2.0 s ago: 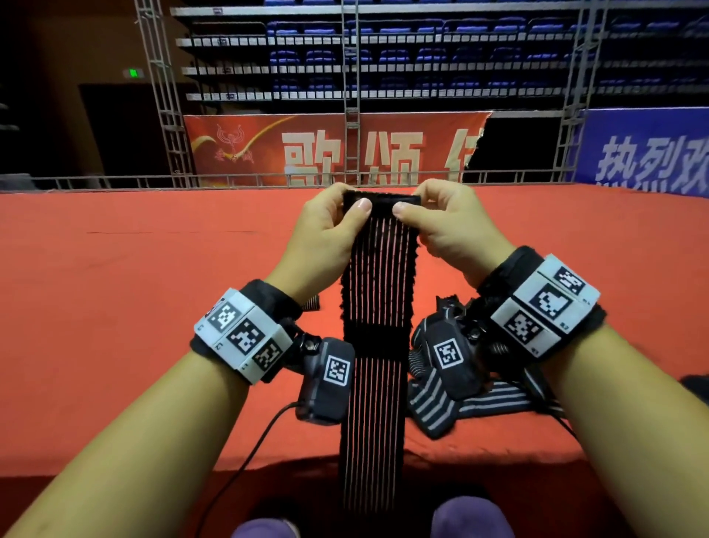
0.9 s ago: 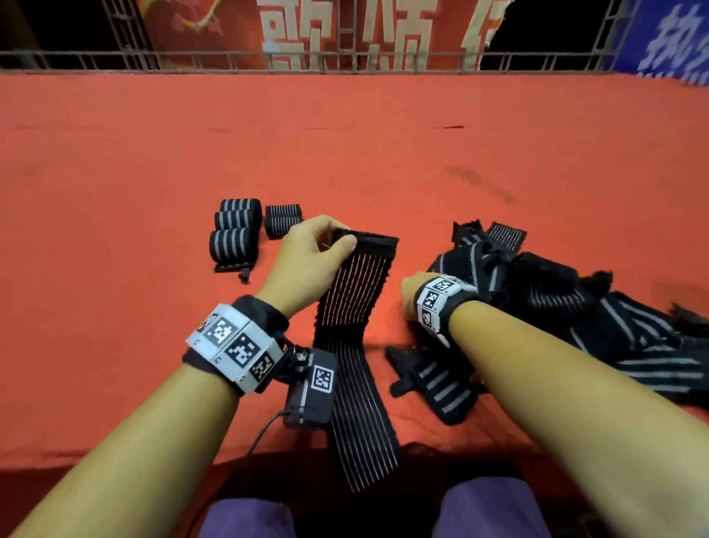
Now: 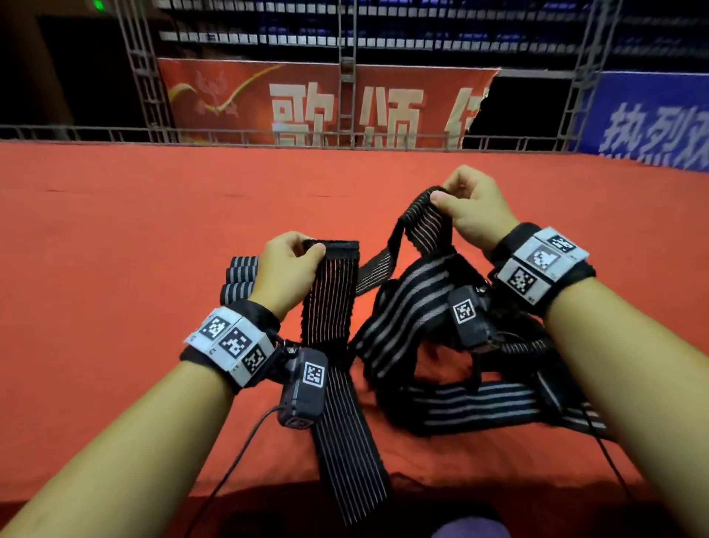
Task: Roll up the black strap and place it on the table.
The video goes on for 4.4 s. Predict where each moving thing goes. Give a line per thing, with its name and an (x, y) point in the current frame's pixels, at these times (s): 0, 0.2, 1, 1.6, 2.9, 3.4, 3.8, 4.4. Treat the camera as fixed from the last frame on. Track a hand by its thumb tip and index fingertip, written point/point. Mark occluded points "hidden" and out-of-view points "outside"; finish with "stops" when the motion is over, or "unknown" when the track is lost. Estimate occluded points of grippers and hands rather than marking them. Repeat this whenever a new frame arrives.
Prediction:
black strap with thin pinstripes: (330, 355) (343, 352) (363, 357) (350, 387) (292, 370) (294, 356) (316, 270) (308, 289)
black strap with thin pinstripes: (419, 227) (431, 232) (410, 272) (385, 255) (335, 228) (342, 217) (382, 221) (339, 221)
black strap with wide gray stripes: (404, 311) (417, 313) (412, 344) (393, 340) (352, 348) (355, 341) (407, 336) (384, 341)
left hand: (320, 244)/(321, 253) (334, 241)/(335, 249) (368, 268)/(370, 279) (364, 234)/(358, 243) (316, 201)/(315, 205) (307, 177)/(303, 184) (320, 163)/(319, 164) (305, 175)/(303, 183)
right hand: (432, 196)/(447, 196) (450, 200)/(464, 196) (419, 258)/(431, 245) (390, 321)/(386, 302) (422, 331)/(426, 318) (374, 321)/(373, 323) (422, 328)/(433, 326) (368, 292)/(367, 227)

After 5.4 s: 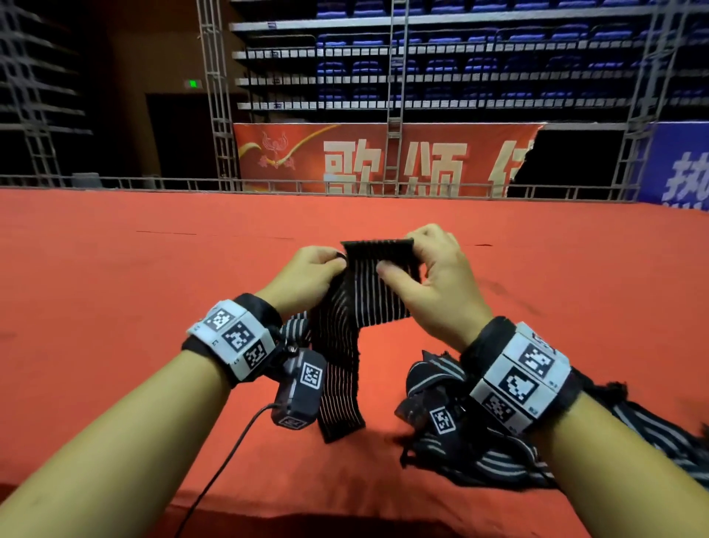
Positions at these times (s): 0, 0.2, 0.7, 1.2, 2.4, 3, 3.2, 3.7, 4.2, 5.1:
black strap with thin pinstripes: (338, 349) (341, 359) (351, 359) (338, 354) (320, 323) (342, 335) (352, 322) (365, 345) (363, 340) (358, 342)
black strap with thin pinstripes: (377, 283) (399, 287) (422, 266) (400, 292) (434, 313) (410, 312) (405, 332) (411, 318) (412, 333) (366, 351)
left hand: (341, 265)/(350, 276) (375, 275)/(379, 293) (343, 278)/(340, 299) (352, 266)/(347, 289) (295, 229)/(299, 244) (329, 254)/(329, 274) (338, 262)/(335, 284) (348, 284)/(346, 297) (342, 275)/(341, 287) (346, 269)/(348, 281)
right hand: (382, 261)/(391, 270) (409, 247)/(412, 253) (451, 225)/(446, 225) (412, 243)/(441, 228) (433, 287)/(420, 263) (423, 268)/(433, 286) (444, 268)/(429, 255) (432, 255)/(439, 266) (397, 276)/(428, 300) (362, 300)/(371, 282)

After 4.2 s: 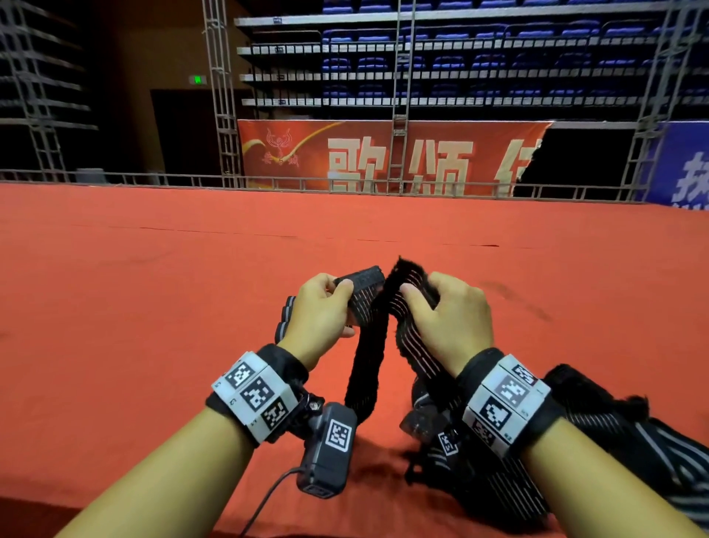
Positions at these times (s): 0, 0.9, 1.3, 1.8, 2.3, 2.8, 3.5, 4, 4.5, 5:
black strap with thin pinstripes: (368, 349) (362, 352) (352, 362) (366, 352) (363, 325) (354, 330) (358, 377) (354, 385) (357, 391) (361, 393)
black strap with thin pinstripes: (421, 344) (371, 363) (397, 383) (382, 358) (359, 325) (354, 330) (358, 377) (354, 385) (357, 391) (361, 393)
left hand: (346, 280)/(345, 292) (351, 273)/(352, 287) (345, 265)/(350, 274) (350, 240)/(376, 244) (333, 173)/(348, 178) (339, 182)/(347, 184) (339, 249)/(338, 249) (347, 300)/(348, 296) (353, 314)/(348, 314) (361, 322)/(363, 319)
right hand: (406, 281)/(439, 309) (368, 307)/(378, 287) (398, 279)/(408, 276) (387, 234)/(389, 236) (374, 202)/(379, 206) (381, 191)/(369, 197) (372, 253)/(374, 254) (371, 302)/(372, 300) (367, 321)/(370, 318) (373, 324)/(371, 325)

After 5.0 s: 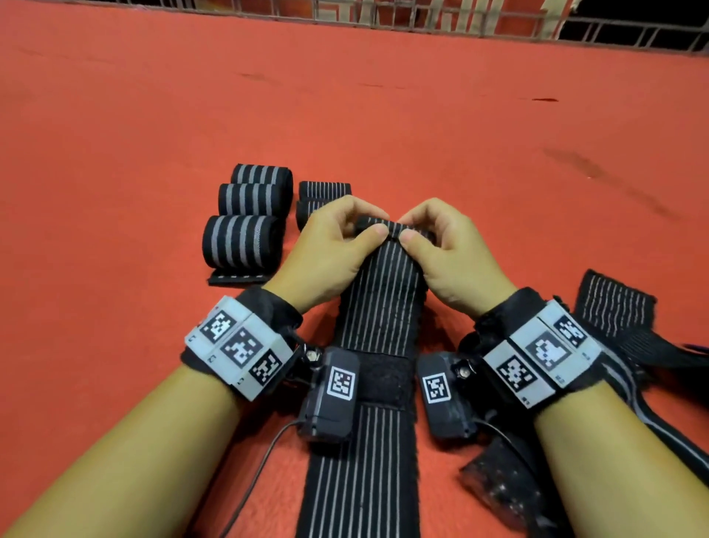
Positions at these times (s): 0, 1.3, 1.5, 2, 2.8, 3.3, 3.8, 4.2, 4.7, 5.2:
black strap with thin pinstripes: (378, 372) (385, 365) (388, 359) (383, 347) (386, 328) (400, 322) (397, 298) (393, 295) (391, 284) (404, 275)
black strap with thin pinstripes: (378, 372) (385, 365) (388, 359) (383, 347) (386, 328) (400, 322) (397, 298) (393, 295) (391, 284) (404, 275)
left hand: (380, 226)/(384, 219) (392, 225)/(385, 218) (390, 215)/(385, 212) (392, 224)/(387, 215) (390, 205)/(389, 199) (398, 202)/(398, 204) (397, 206)/(395, 194) (396, 197)/(394, 186) (385, 168)/(392, 170) (396, 186)/(398, 176)
right hand: (403, 230)/(399, 232) (404, 222)/(405, 226) (406, 223)/(415, 222) (407, 227)/(412, 206) (411, 212)/(415, 208) (413, 207)/(427, 210) (419, 206)/(425, 198) (420, 195)/(424, 200) (418, 191)/(396, 188) (427, 186)/(425, 185)

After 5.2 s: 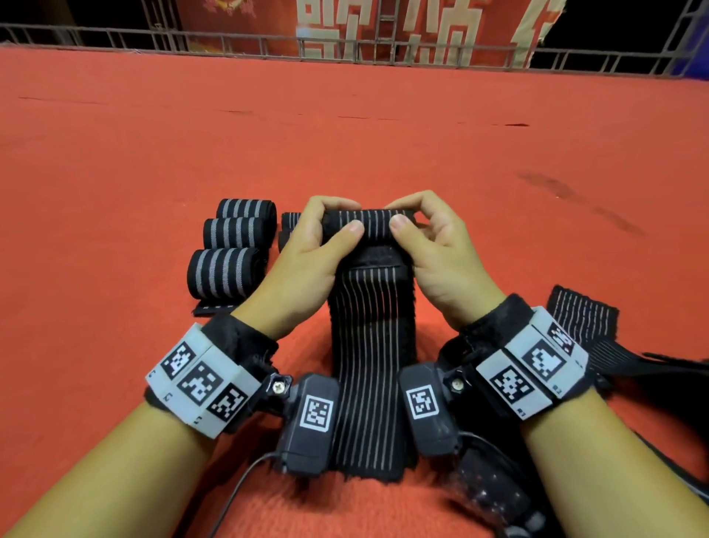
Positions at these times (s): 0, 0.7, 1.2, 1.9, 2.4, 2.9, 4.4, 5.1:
black strap with thin pinstripes: (372, 300) (361, 293) (365, 282) (374, 267) (369, 265) (371, 253) (370, 247) (372, 237)
black strap with thin pinstripes: (372, 300) (361, 293) (365, 282) (374, 267) (369, 265) (371, 253) (370, 247) (372, 237)
left hand: (360, 219)/(362, 210) (360, 224)/(362, 211) (362, 227)/(363, 211) (369, 213)/(335, 185) (356, 220)/(367, 197) (351, 208)/(361, 193) (363, 222)/(368, 207) (359, 236)/(359, 206)
right hand: (389, 218)/(385, 218) (384, 219)/(377, 221) (384, 228)/(389, 214) (393, 215)/(410, 188) (392, 212)/(386, 210) (392, 217)/(385, 210) (382, 219)/(384, 207) (389, 218)/(393, 223)

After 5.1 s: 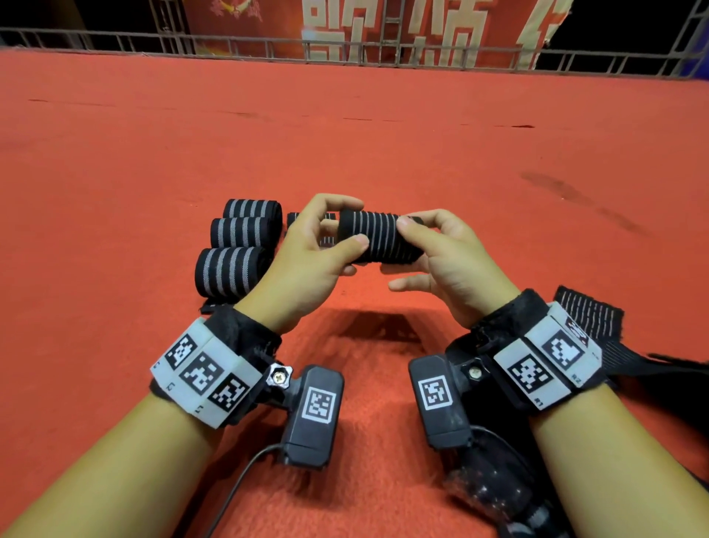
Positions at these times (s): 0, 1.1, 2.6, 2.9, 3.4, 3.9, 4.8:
black strap with thin pinstripes: (377, 236) (311, 262) hidden hidden hidden hidden hidden
black strap with thin pinstripes: (377, 236) (311, 262) hidden hidden hidden hidden hidden
black strap with wide gray stripes: (493, 483) hidden (558, 408) (603, 409) hidden (608, 362) hidden
left hand: (364, 235)/(364, 206) (321, 256)/(287, 258) (560, 284)/(565, 340) (618, 125)/(685, 207) unknown
right hand: (394, 218)/(398, 222) (322, 268)/(331, 268) (590, 441)/(579, 415) (620, 451)/(648, 316) unknown

